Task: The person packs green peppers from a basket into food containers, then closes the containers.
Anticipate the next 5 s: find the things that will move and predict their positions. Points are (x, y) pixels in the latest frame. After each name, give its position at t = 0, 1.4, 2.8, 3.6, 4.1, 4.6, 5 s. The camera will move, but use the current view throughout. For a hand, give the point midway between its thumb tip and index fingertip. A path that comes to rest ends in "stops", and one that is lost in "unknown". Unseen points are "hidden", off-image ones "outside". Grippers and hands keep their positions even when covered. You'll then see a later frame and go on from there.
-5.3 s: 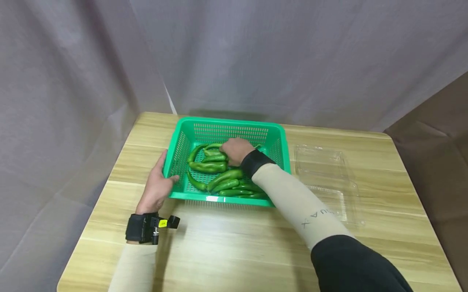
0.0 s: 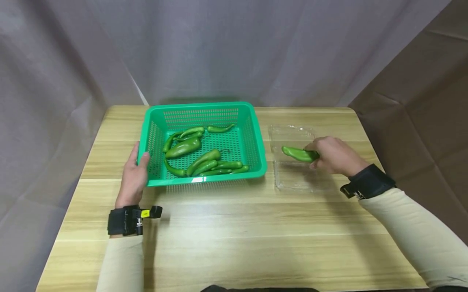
large green pepper: (301, 154) (295, 164) stops
right hand: (315, 161) (311, 167) (306, 167) stops

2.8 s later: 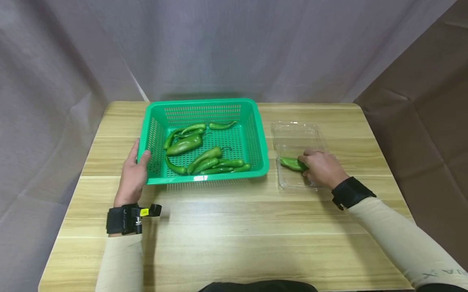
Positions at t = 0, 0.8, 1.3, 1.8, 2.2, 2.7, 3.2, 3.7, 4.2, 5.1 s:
right hand: (310, 167) (309, 167) (309, 167) (309, 168) (310, 168) (310, 156) (302, 134) (274, 118) (233, 123) (206, 153)

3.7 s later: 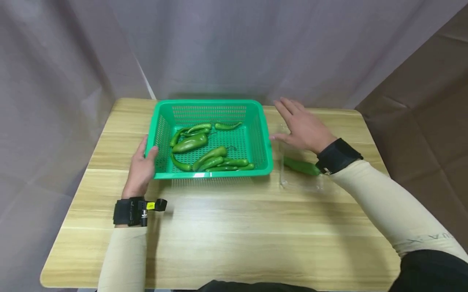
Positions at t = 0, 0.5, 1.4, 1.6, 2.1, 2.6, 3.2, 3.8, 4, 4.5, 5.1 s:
pair of green peppers: (210, 158) (210, 158) (210, 158) (210, 158) (206, 160) (205, 160) (204, 161) (202, 159) (202, 159) (200, 154) (196, 148)
right hand: (280, 120) (240, 123) (212, 151) (214, 154) (215, 159) (216, 159) (215, 159) (213, 157) (213, 157) (212, 153) (211, 148)

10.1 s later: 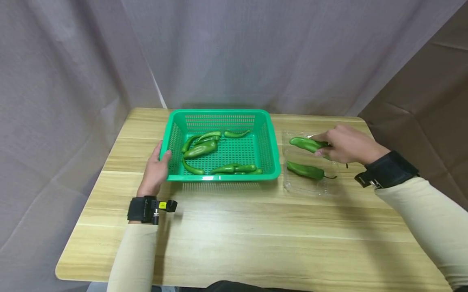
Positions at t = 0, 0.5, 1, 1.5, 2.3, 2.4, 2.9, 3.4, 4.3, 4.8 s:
pair of green peppers: (306, 144) (308, 149) (307, 152) (306, 155) (305, 161) (305, 161) (304, 164) (303, 166) (302, 170) (302, 170)
right hand: (318, 148) (319, 151) (320, 159) (318, 163) (315, 164) (315, 164) (315, 170) (315, 173) (315, 176) (316, 177)

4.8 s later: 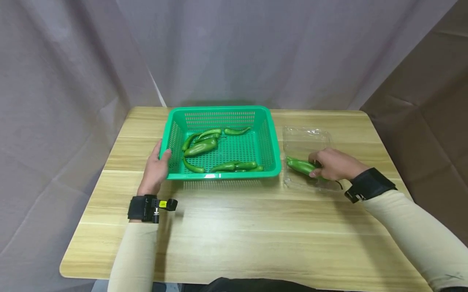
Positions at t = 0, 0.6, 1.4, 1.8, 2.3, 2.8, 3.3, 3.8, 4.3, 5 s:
right hand: (318, 173) (316, 173) (312, 172) stops

